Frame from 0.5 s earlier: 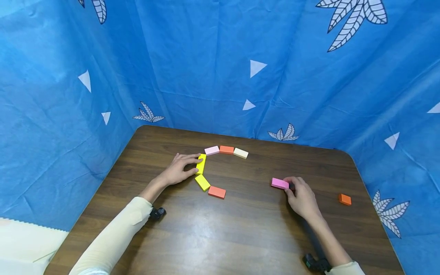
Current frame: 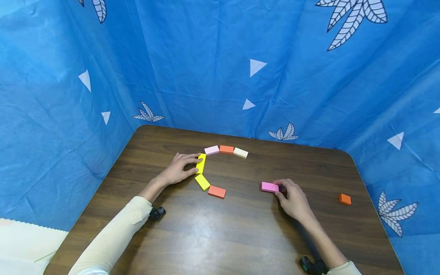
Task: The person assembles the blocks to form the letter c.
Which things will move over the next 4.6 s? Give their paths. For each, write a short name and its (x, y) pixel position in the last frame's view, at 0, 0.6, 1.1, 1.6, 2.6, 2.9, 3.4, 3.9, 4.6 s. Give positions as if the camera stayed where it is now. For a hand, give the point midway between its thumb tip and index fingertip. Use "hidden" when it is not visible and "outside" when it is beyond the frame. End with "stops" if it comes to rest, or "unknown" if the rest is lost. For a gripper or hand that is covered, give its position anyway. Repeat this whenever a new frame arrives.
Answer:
bright pink rectangular block: (269, 187) (257, 191) (248, 193) (239, 194) (235, 194) stops
right hand: (276, 189) (263, 194) (252, 195) (244, 196) (238, 196) (238, 195) (266, 192) (312, 193) (356, 200)

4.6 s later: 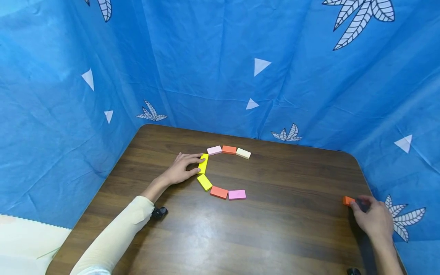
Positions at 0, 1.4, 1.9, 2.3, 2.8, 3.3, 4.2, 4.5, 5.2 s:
small orange block: (349, 202) (348, 201) (333, 193) (321, 193) (306, 193) (292, 191) (262, 188) (258, 187) (252, 188)
right hand: (362, 203) (354, 203) (337, 196) (323, 195) (307, 195) (292, 193) (263, 191) (257, 191) (250, 191)

